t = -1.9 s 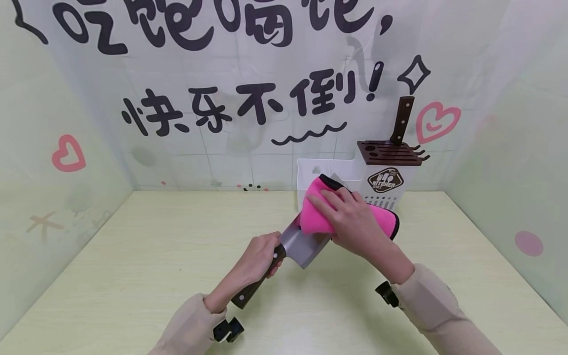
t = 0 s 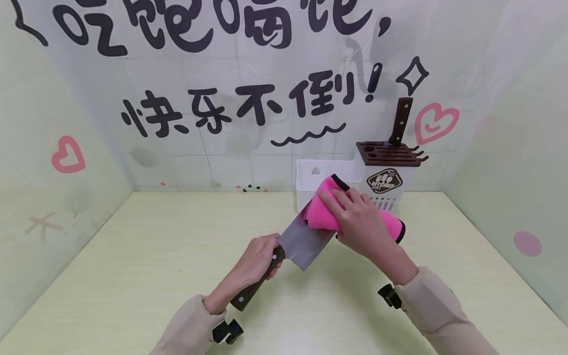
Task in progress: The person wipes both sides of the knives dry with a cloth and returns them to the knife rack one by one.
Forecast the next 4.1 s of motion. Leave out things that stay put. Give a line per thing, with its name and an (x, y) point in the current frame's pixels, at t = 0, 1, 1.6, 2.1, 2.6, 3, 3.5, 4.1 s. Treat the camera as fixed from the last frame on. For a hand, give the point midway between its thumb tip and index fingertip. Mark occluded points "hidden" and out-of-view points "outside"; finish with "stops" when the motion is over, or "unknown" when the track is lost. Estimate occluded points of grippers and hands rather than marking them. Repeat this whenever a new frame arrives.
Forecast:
steel cleaver with dark wooden handle: (297, 240) (292, 246) (287, 247) (288, 246) (292, 243) (295, 240) stops
pink cloth with black trim: (345, 210) (329, 222) (326, 229) (330, 231) (336, 220) (341, 213) (348, 207) (350, 207)
right hand: (319, 210) (300, 225) (294, 231) (297, 236) (305, 225) (312, 217) (320, 211) (325, 208)

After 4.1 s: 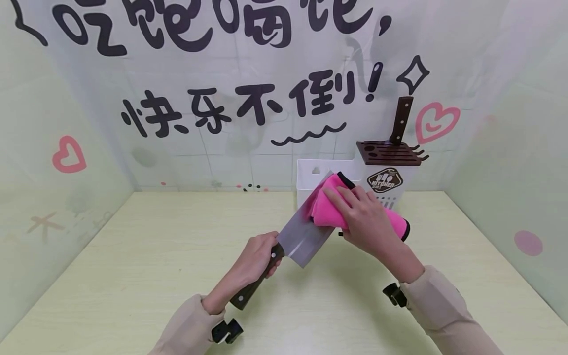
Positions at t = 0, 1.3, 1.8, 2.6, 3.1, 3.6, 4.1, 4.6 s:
steel cleaver with dark wooden handle: (296, 238) (293, 239) (287, 241) (283, 240) (287, 241) (291, 238) stops
pink cloth with black trim: (351, 207) (342, 219) (332, 229) (327, 240) (333, 236) (340, 226) (348, 218) (354, 211)
right hand: (325, 208) (314, 221) (301, 233) (293, 247) (300, 244) (309, 232) (319, 223) (328, 215)

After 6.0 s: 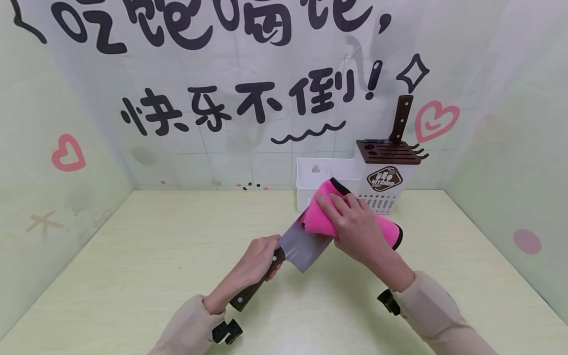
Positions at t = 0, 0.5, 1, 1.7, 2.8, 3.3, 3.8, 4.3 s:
steel cleaver with dark wooden handle: (297, 242) (294, 245) (288, 248) (286, 246) (291, 236) (290, 232) (290, 236) (294, 237)
pink cloth with black trim: (343, 214) (334, 219) (326, 227) (327, 233) (340, 219) (344, 216) (348, 215) (349, 217)
right hand: (317, 214) (305, 221) (294, 230) (294, 236) (312, 222) (316, 216) (321, 215) (322, 216)

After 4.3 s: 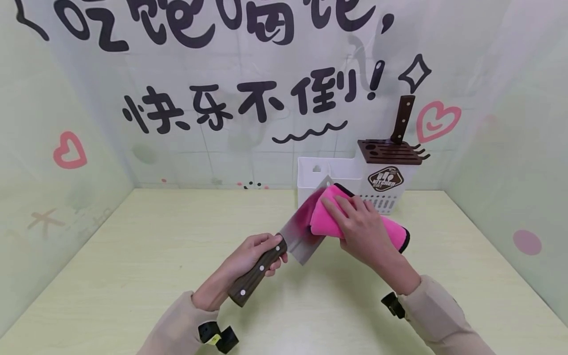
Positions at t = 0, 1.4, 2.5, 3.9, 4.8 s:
steel cleaver with dark wooden handle: (295, 237) (290, 243) (284, 230) (284, 224) (289, 224)
pink cloth with black trim: (350, 217) (341, 219) (326, 233) (325, 225) (333, 218)
left hand: (274, 245) (279, 256) (272, 254) (278, 247) (280, 247)
right hand: (323, 216) (315, 220) (302, 234) (297, 227) (304, 221)

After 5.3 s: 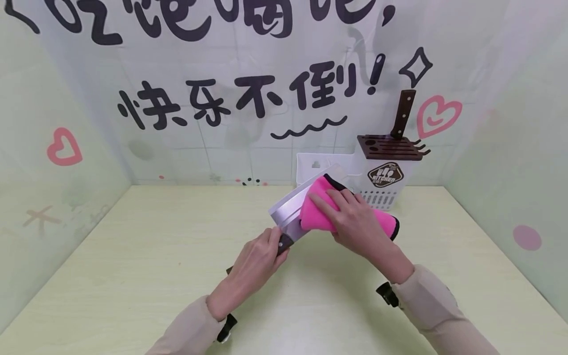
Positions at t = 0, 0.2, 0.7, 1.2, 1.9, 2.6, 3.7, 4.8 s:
pink cloth with black trim: (341, 208) (344, 205) (355, 198) (360, 197) (356, 200) (338, 211) (325, 219) (337, 209)
right hand: (312, 212) (316, 210) (330, 196) (339, 189) (334, 193) (309, 210) (294, 220) (308, 209)

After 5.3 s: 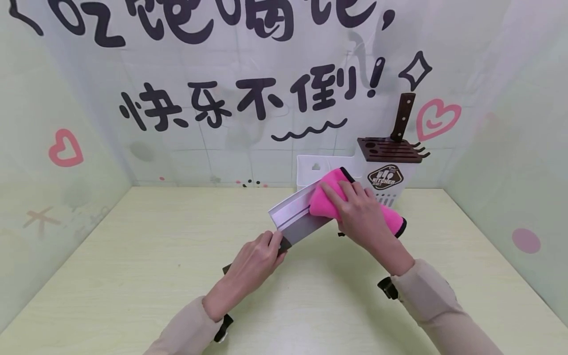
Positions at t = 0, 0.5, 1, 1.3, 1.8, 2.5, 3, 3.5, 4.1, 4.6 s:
pink cloth with black trim: (349, 201) (357, 197) (362, 196) (363, 195) (360, 196) (340, 206) (326, 212) (316, 215) stops
right hand: (321, 199) (332, 191) (339, 186) (340, 184) (338, 185) (314, 200) (296, 210) (285, 216) (281, 217) (279, 217)

